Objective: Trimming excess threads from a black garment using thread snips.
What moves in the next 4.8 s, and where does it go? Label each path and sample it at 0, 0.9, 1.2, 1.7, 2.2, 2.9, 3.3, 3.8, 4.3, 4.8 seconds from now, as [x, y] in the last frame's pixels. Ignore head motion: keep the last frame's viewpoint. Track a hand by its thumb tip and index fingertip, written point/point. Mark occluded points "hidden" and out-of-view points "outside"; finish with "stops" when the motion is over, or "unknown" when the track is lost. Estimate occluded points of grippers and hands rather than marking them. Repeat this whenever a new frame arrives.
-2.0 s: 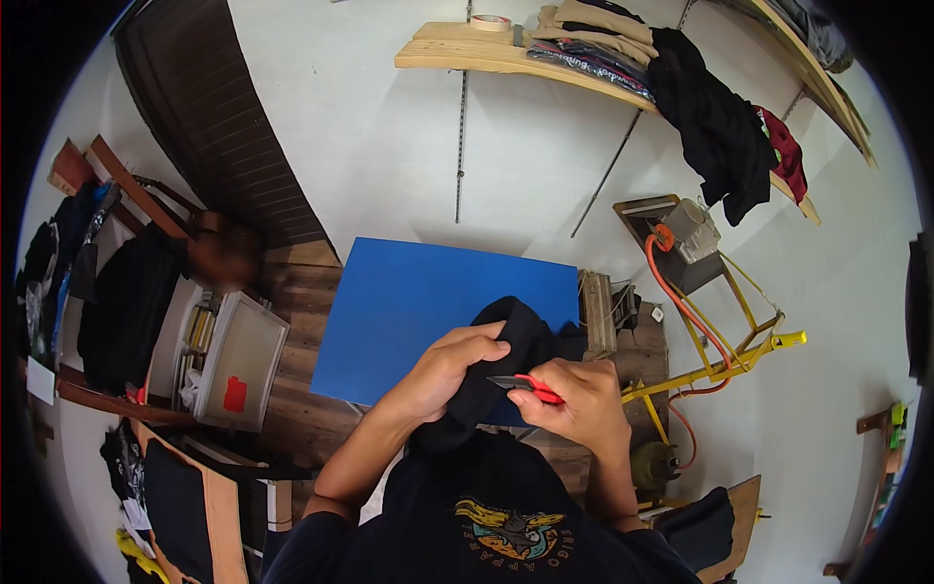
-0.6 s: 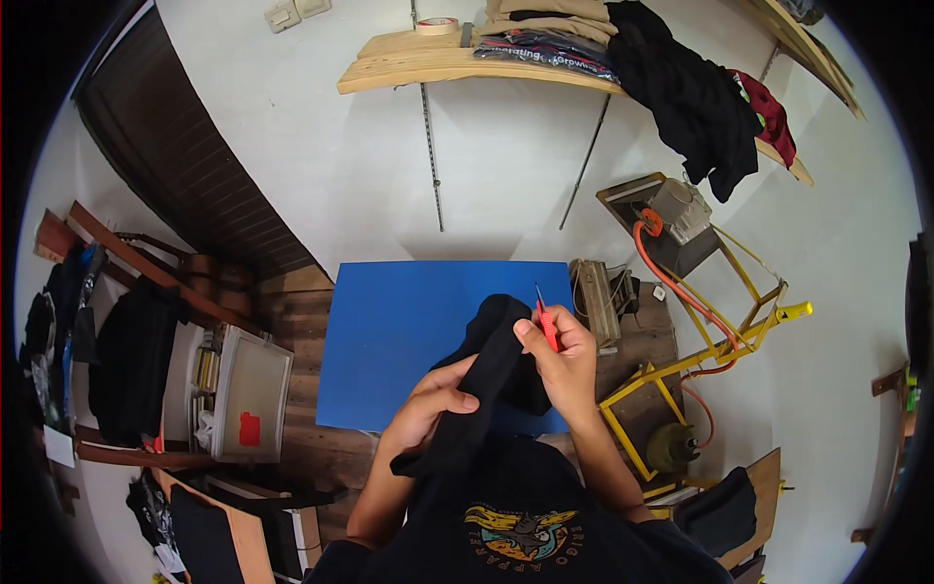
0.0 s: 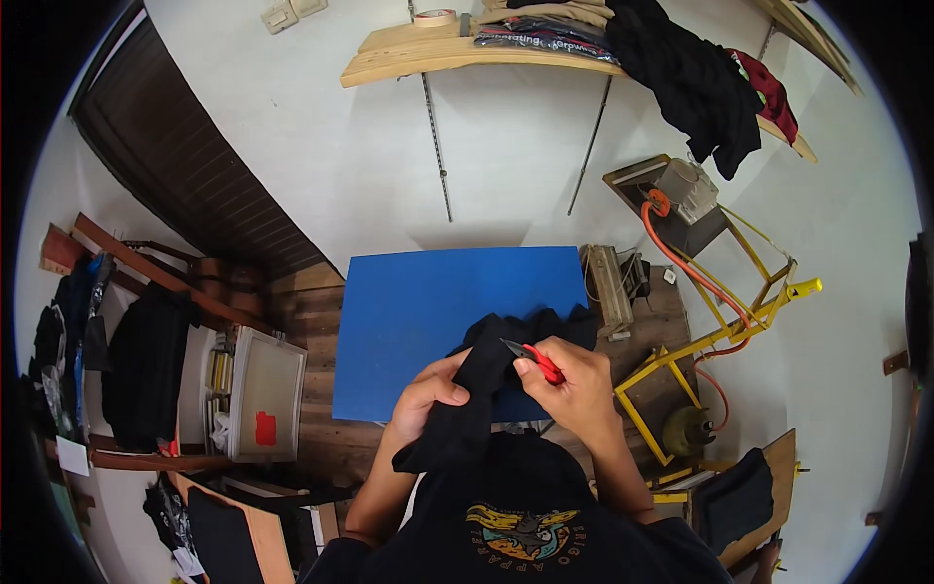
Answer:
black garment: [489, 380] [493, 368] [489, 365] [486, 362] [500, 346] [494, 347] [496, 341] [490, 333] [500, 339] [543, 338]
red thread snips: [534, 358] [533, 377] [520, 380] [513, 383] [493, 400] [485, 422] [482, 413] [507, 402] [576, 322] [657, 277]
left hand: [459, 389]/[501, 349] [471, 377]/[526, 334] [468, 363]/[520, 321] [470, 345]/[511, 312] [463, 321]/[487, 297] [452, 314]/[477, 289] [453, 296]/[470, 286] [449, 285]/[462, 276] [446, 284]/[429, 262] [500, 323]/[501, 312]
right hand: [519, 363]/[537, 357] [512, 389]/[534, 376] [504, 391]/[530, 380] [496, 390]/[527, 382] [485, 406]/[511, 398] [476, 429]/[503, 420] [475, 418]/[502, 409] [456, 423]/[492, 385] [548, 322]/[544, 316] [641, 285]/[625, 278]

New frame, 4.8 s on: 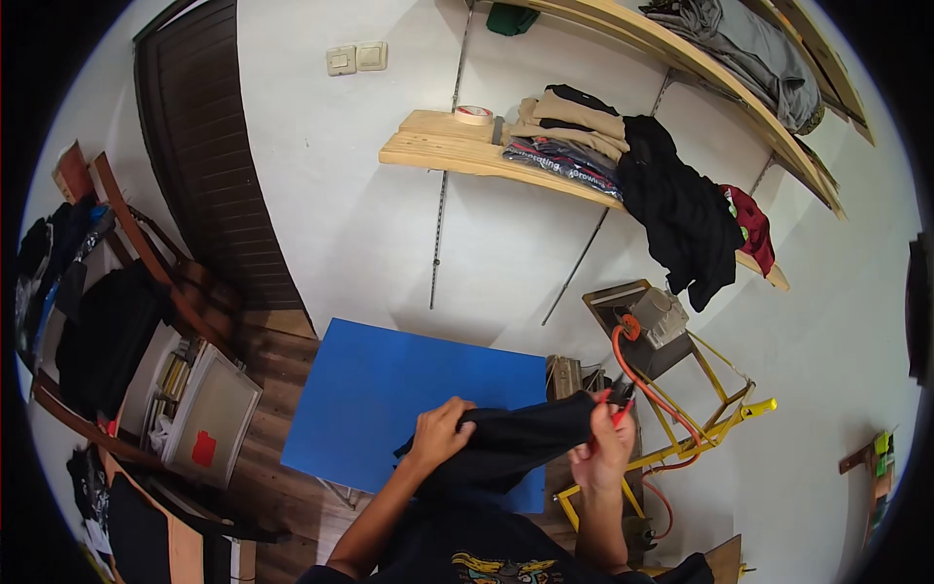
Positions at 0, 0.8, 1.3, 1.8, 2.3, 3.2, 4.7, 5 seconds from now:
black garment: [508, 441] [494, 408] [391, 426] [401, 428] [390, 426] [379, 405] stops
red thread snips: [617, 401] [672, 299] [414, 362] [422, 380] [423, 393] [416, 401] [400, 428] [392, 435]
left hand: [468, 420]/[471, 411] [275, 440]/[278, 439] [369, 398]/[361, 382] [391, 419]/[377, 403] [386, 410]/[390, 412] [367, 402]/[390, 382] [351, 363]/[383, 357] [349, 359]/[381, 353]
right hand: [603, 407]/[590, 400] [654, 293]/[645, 303] [393, 366]/[405, 389] [397, 380]/[412, 405] [406, 381]/[421, 384] [405, 409]/[426, 395] [394, 436]/[409, 420] [393, 443]/[401, 425]

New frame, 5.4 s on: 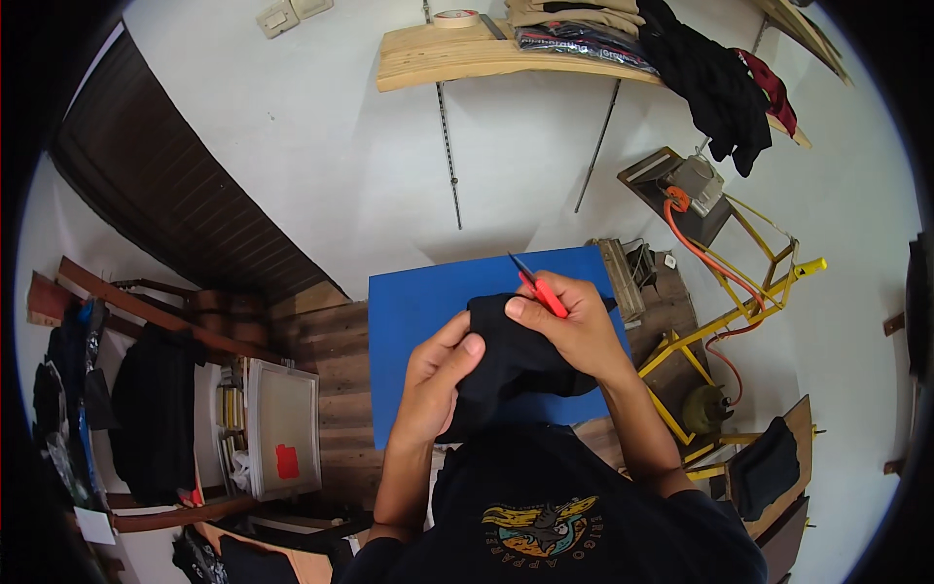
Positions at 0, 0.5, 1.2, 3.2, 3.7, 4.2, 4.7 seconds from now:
black garment: [508, 361] [536, 348] [503, 356] [541, 338] [515, 358] [502, 345] [497, 348]
red thread snips: [540, 288] [571, 269] [541, 351] [611, 241] [561, 268] [538, 353] [543, 359]
left hand: [478, 341]/[493, 306] [510, 389]/[503, 363] [486, 390]/[501, 335] [505, 376]/[500, 374] [475, 378]/[494, 339] [479, 376]/[502, 334] [479, 366]/[499, 333]
right hand: [513, 307]/[520, 310] [539, 284]/[545, 290] [530, 367]/[547, 335] [554, 257]/[585, 261] [526, 282]/[552, 275] [525, 370]/[545, 348] [531, 376]/[551, 351]

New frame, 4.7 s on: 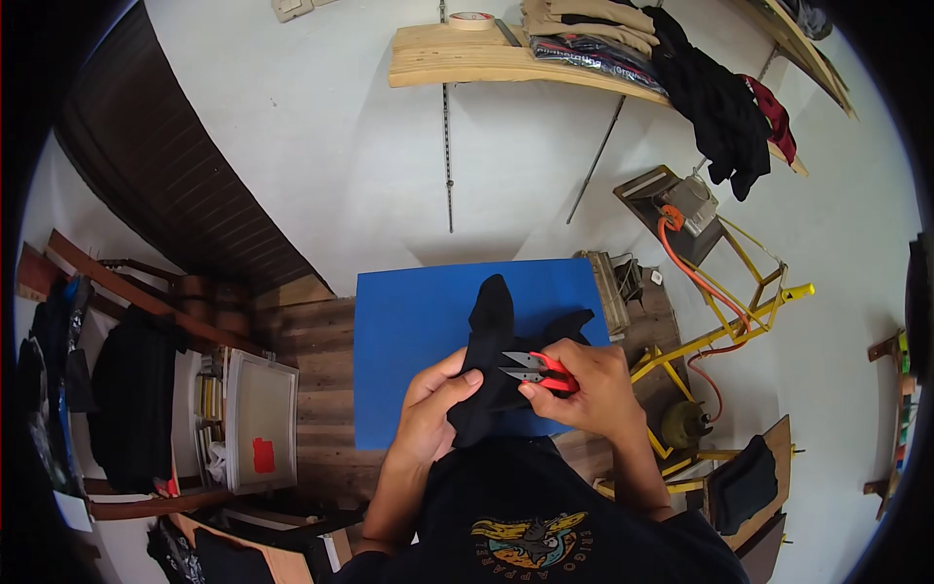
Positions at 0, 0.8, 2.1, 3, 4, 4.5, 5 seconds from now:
black garment: [493, 358] [498, 362] [507, 356] [522, 351] [499, 367] [511, 359] [519, 354]
red thread snips: [539, 371] [532, 375] [516, 412] [588, 293] [529, 382] [520, 390] [517, 400]
left hand: [475, 375]/[496, 343] [478, 389]/[505, 354] [475, 332]/[483, 353] [505, 401]/[504, 357] [467, 350]/[492, 376] [461, 334]/[505, 341] [463, 319]/[511, 319]
right hand: [526, 387]/[547, 363] [517, 387]/[542, 375] [514, 422]/[537, 406] [538, 308]/[576, 309] [512, 404]/[542, 382] [501, 416]/[527, 392] [502, 423]/[531, 400]

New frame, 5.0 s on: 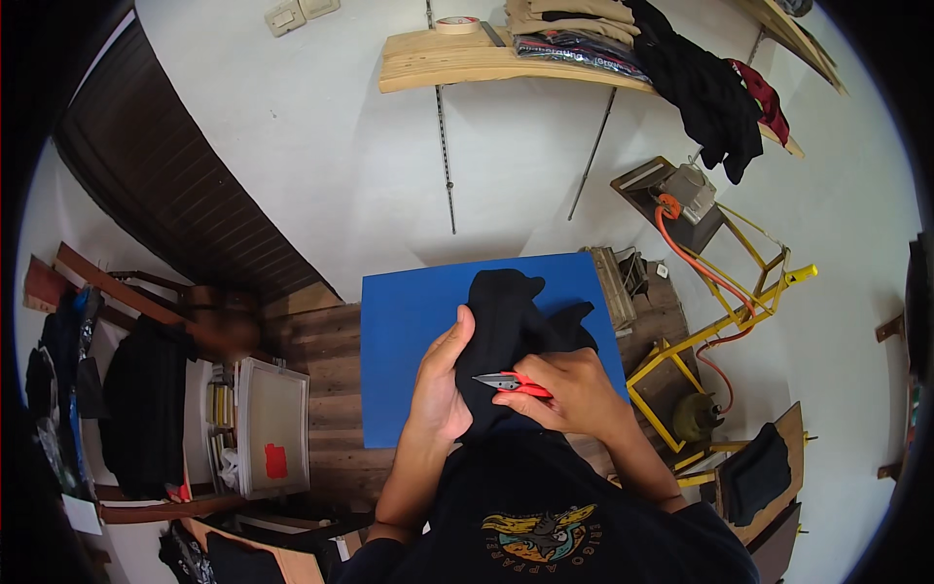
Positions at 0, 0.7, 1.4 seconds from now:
black garment: [511, 339] [501, 358] [477, 363]
red thread snips: [512, 384] [520, 328] [514, 342]
left hand: [455, 306]/[502, 305] [476, 323]/[501, 329] [459, 353]/[481, 314]
right hand: [499, 407]/[526, 384] [494, 346]/[511, 348] [494, 363]/[515, 351]

